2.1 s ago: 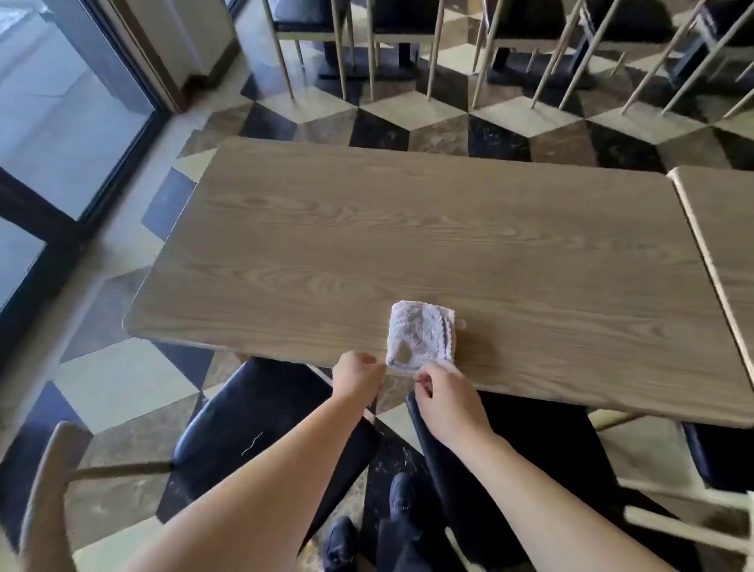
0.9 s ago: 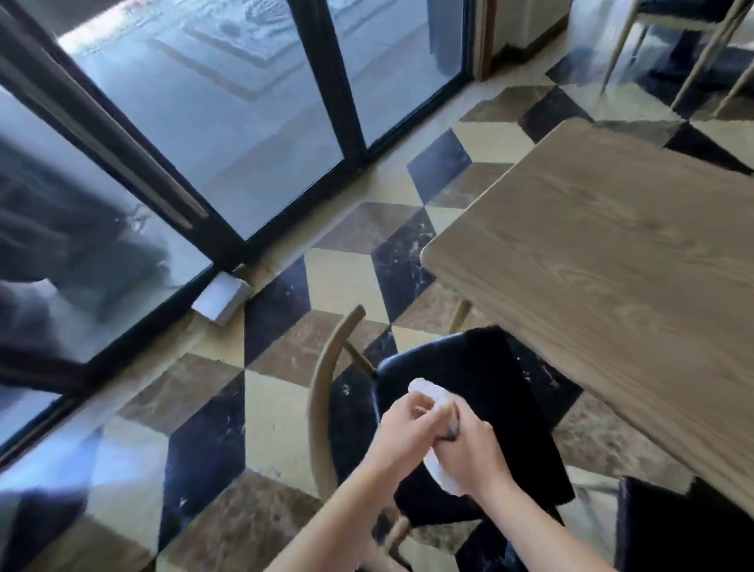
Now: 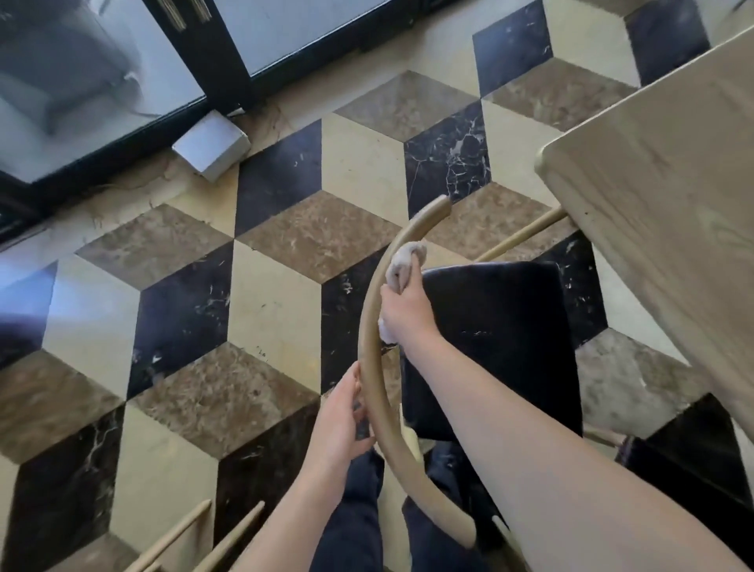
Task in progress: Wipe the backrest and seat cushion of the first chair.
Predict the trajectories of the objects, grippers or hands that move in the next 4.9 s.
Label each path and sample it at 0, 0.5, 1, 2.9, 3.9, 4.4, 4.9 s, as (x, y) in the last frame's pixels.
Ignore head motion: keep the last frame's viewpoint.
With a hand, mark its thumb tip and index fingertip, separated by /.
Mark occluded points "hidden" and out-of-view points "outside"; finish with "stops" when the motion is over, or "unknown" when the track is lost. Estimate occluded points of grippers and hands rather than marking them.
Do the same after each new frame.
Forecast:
white cloth: (399, 283) (463, 523) (455, 501) (448, 525) (424, 226) (437, 503) (470, 339)
left hand: (359, 364)/(368, 359) (390, 453)/(384, 433) (360, 425)/(387, 427) (329, 349)/(353, 336) (337, 325)/(364, 319) (357, 330)/(391, 328) (438, 224)/(425, 202)
right hand: (389, 284)/(418, 247) (478, 561)/(449, 493) (430, 513)/(419, 470) outside (402, 234)/(421, 207) (438, 518)/(412, 494) (468, 323)/(464, 308)

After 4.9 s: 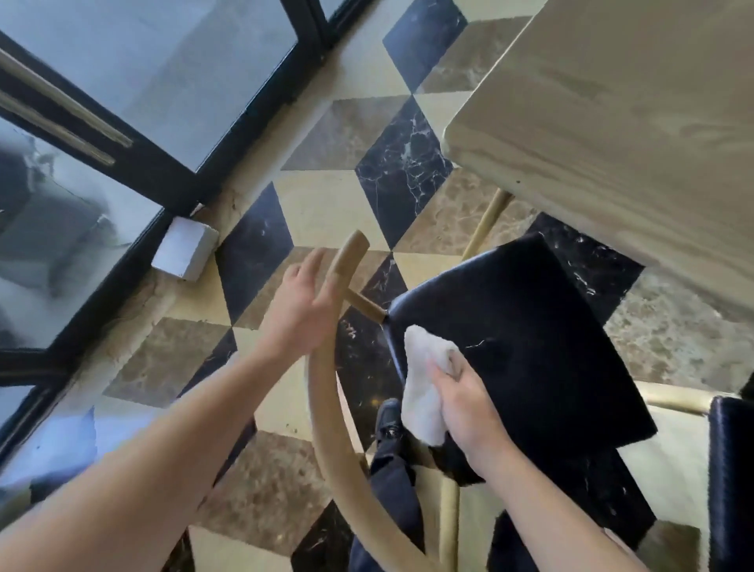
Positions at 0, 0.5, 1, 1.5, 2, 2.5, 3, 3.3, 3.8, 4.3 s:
white cloth: (426, 383) (355, 316) (378, 312) (380, 291) (448, 405) (466, 550) (443, 499) (433, 524) (457, 511) (489, 500)
left hand: (341, 268)/(328, 245) (372, 243)/(383, 233) (373, 243)/(380, 247) (372, 242)/(375, 246) (380, 342)/(386, 304) (444, 529)/(432, 511) (450, 527)/(442, 496) (452, 534)/(444, 480) (449, 545)/(441, 492) (484, 473)/(480, 432)
right hand: (422, 362)/(410, 347) (362, 282)/(346, 288) (381, 285)/(365, 301) (360, 283)/(351, 292) (465, 365)/(435, 377) (481, 512)/(432, 520) (448, 477)/(439, 508) (440, 516)/(439, 540) (445, 526)/(438, 488) (480, 499)/(480, 504)

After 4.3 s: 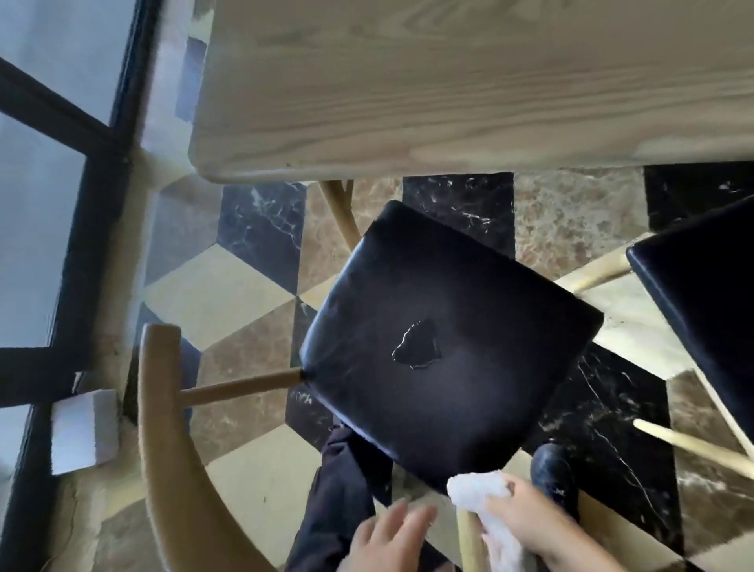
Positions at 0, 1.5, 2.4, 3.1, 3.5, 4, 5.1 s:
white cloth: (489, 509) (328, 395) (541, 284) (361, 404) (349, 333) (538, 347) (507, 295)
left hand: (440, 507)/(428, 445) (343, 249)/(370, 214) (362, 284)/(383, 252) (350, 295)/(389, 263) (376, 248)/(380, 231) (371, 253)/(372, 232) (369, 263)/(377, 249)
right hand: (480, 513)/(482, 522) (320, 431)/(305, 398) (526, 320)/(528, 272) (329, 402)/(350, 384) (344, 348)/(337, 330) (511, 386)/(528, 335) (491, 324)/(491, 278)

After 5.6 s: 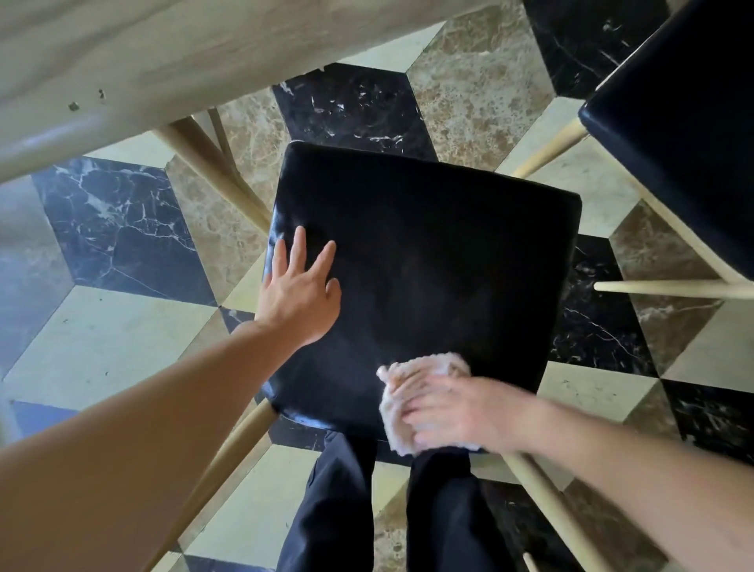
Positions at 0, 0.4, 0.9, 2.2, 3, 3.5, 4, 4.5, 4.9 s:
white cloth: (424, 401) (530, 211) (457, 433) (385, 438) (381, 408) (538, 229) (444, 423) (411, 409) (559, 482)
left hand: (331, 276)/(327, 236) (335, 285)/(335, 244) (332, 282)/(337, 247) (285, 185)/(291, 188) (356, 289)/(338, 241) (375, 314)/(341, 241) (347, 303)/(339, 243) (369, 333)/(361, 304) (494, 391)/(431, 326)
right hand: (448, 428)/(416, 419) (539, 263)/(504, 206) (407, 457)/(451, 413) (397, 478)/(364, 473) (396, 458)/(367, 435) (539, 281)/(511, 227) (395, 442)/(441, 399) (414, 368)/(395, 369) (610, 484)/(552, 408)

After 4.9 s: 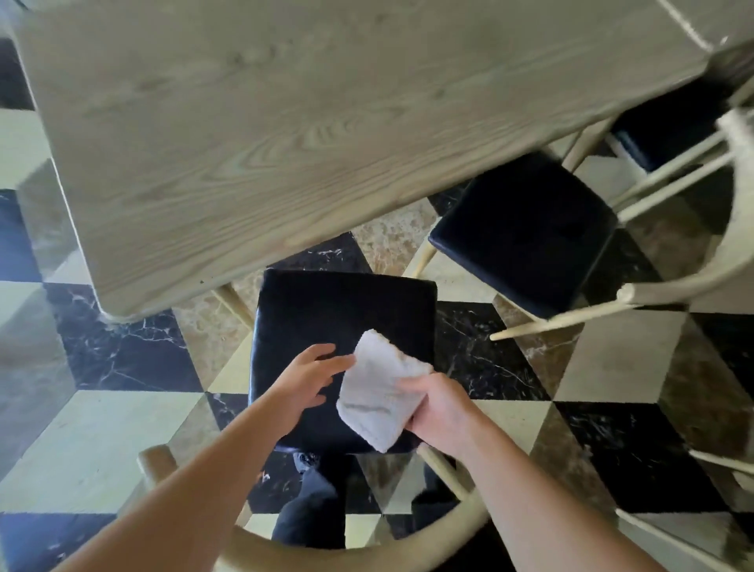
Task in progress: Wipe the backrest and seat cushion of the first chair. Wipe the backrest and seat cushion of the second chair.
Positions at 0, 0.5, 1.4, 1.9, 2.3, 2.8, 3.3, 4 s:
white cloth: (381, 389) (733, 385) (669, 275) (736, 250) (743, 128) outside (652, 275) (734, 119)
left hand: (354, 359)/(339, 347) (722, 381)/(682, 356) (679, 292)/(682, 283) outside/(730, 267) (753, 228)/(718, 257) (734, 267)/(710, 281) outside/(718, 279) outside/(723, 265)
right hand: (392, 383)/(379, 366) outside/(717, 360) (671, 276)/(641, 278) outside/(727, 258) outside/(748, 145) outside (684, 290)/(637, 283) outside/(726, 127)

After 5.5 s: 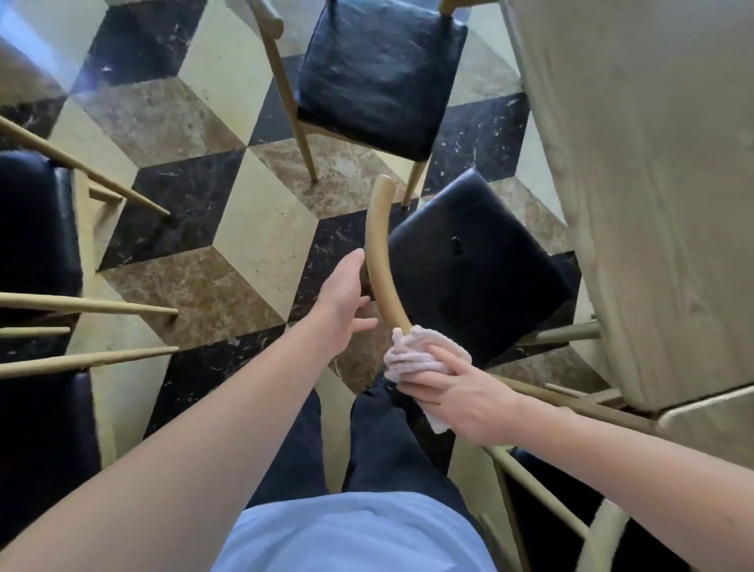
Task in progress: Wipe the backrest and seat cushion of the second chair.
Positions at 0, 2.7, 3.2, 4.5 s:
white cloth: (424, 368) hidden (450, 294) (498, 410)
left hand: (363, 254)/(366, 256) (395, 195)/(412, 186) (424, 247)/(426, 237) (468, 412)/(460, 377)
right hand: (418, 415)/(398, 394) (362, 230)/(350, 239) (460, 264)/(437, 286) (501, 403)/(496, 422)

